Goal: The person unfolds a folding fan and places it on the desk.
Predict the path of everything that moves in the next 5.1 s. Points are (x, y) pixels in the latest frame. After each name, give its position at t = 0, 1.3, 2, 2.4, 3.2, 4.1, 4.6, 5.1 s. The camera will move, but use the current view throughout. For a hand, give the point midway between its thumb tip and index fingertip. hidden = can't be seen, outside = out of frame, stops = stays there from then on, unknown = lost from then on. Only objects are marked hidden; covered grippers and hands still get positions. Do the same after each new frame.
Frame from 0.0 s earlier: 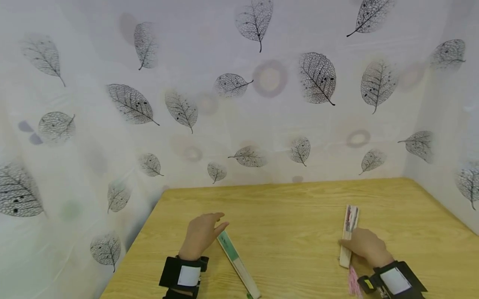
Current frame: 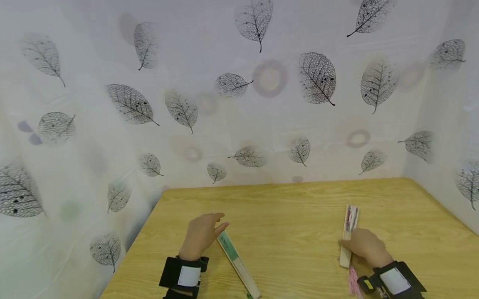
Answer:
white folding fan with red blossoms: (349, 233) (270, 220) stops
left hand: (227, 221) (273, 229) (269, 223) stops
right hand: (347, 247) (273, 236) (271, 230) (270, 234) (270, 231) (271, 228) stops

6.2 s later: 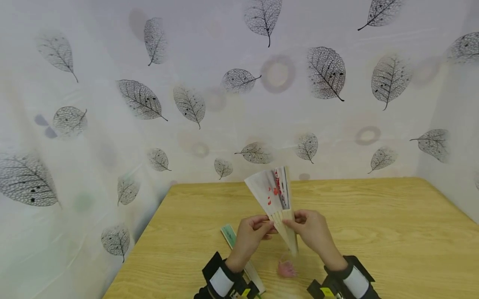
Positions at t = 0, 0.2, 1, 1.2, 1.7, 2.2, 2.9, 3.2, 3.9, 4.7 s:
white folding fan with red blossoms: (278, 209) (279, 209) (280, 205) (280, 204) (281, 202) (282, 200) (283, 198) (283, 196) (285, 193) (287, 189)
right hand: (285, 220) (285, 220) (288, 217) (290, 216) (292, 214) (295, 212) (297, 210) (299, 208) (302, 205) (304, 201)

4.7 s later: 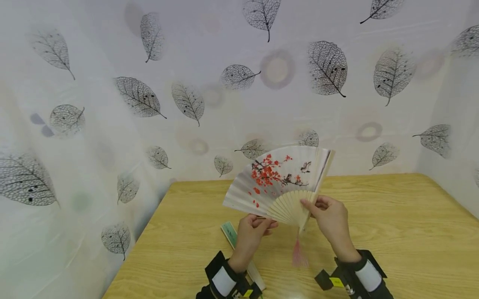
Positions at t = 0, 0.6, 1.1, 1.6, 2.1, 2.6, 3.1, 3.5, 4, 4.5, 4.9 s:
white folding fan with red blossoms: (287, 187) (288, 183) (289, 183) (288, 181) (288, 181) (287, 180) (285, 179) stops
left hand: (271, 218) (270, 217) (269, 216) (269, 215) (268, 215) (266, 213) stops
right hand: (304, 200) (307, 197) (308, 196) (308, 196) (310, 197) (311, 196) (314, 197) stops

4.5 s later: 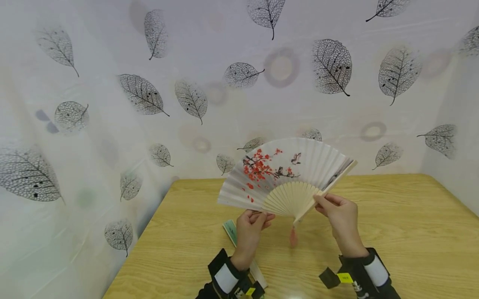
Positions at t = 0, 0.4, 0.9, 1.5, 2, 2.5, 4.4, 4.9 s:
white folding fan with red blossoms: (289, 178) (288, 175) (287, 174) (287, 173) (286, 172) (286, 170) (373, 202) (371, 205)
right hand: (319, 198) (319, 197) (319, 196) (318, 197) (317, 197) (317, 197) (407, 218) (417, 229)

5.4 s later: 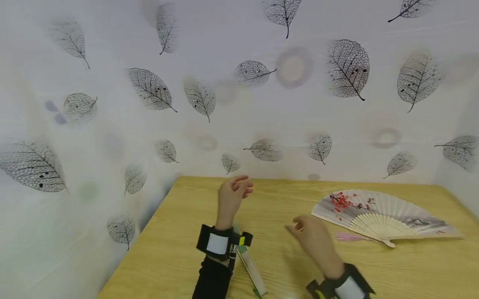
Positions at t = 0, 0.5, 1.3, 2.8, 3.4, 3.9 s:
green folding fan: (248, 262) (243, 255) (268, 205) (276, 197) (277, 195) (277, 193)
right hand: (294, 226) (247, 263) (271, 213) (281, 207) (286, 204) (289, 202)

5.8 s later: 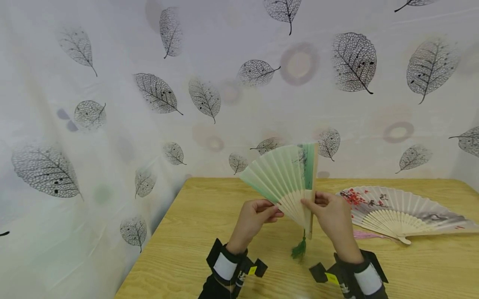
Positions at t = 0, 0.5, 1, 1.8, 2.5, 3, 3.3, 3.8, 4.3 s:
green folding fan: (289, 188) (290, 186) (291, 185) (294, 183) (295, 183) (296, 182) (298, 180) (298, 179) (298, 175)
right hand: (306, 197) (308, 194) (309, 193) (312, 194) (313, 191) (315, 191) (316, 191) (319, 189) (320, 187)

